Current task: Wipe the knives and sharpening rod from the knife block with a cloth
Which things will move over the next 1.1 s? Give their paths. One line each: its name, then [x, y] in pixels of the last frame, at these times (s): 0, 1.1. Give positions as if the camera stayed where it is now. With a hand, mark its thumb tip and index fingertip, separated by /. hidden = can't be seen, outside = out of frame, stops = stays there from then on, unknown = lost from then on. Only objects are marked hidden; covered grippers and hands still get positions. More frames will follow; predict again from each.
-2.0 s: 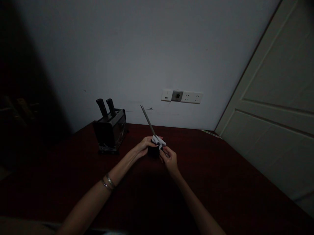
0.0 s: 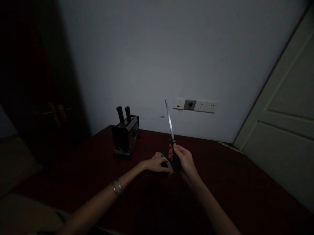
sharpening rod with black handle: [172, 135] [149, 118]
black and white cloth: [166, 166] [152, 162]
left hand: [170, 172]/[168, 165] [143, 136]/[152, 132]
right hand: [173, 145]/[170, 146] [156, 121]/[143, 128]

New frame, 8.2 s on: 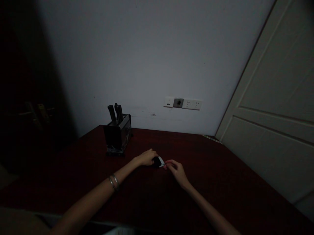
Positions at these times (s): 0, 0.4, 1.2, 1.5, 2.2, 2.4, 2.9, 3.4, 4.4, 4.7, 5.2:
black and white cloth: [158, 162] [159, 156] [162, 155] [160, 152] [155, 151] [158, 152] [160, 153] [194, 165] [246, 191] stops
right hand: [167, 163]/[165, 163] [165, 161]/[166, 151] [166, 150]/[167, 149] [167, 149]/[167, 149] [162, 158]/[163, 157] [168, 153]/[169, 153] [172, 148]/[170, 148] [200, 156]/[201, 154] [254, 183]/[248, 179] [238, 168]/[235, 164] [156, 128]/[155, 123]

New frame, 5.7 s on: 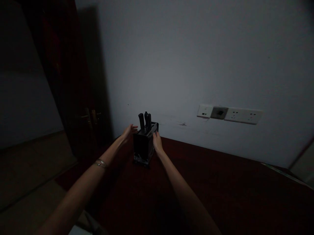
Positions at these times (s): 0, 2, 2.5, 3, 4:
sharpening rod with black handle: [146, 118] outside outside outside outside
black knife block with knives: [145, 143] outside outside outside outside
right hand: [154, 131]/[155, 128] outside unknown

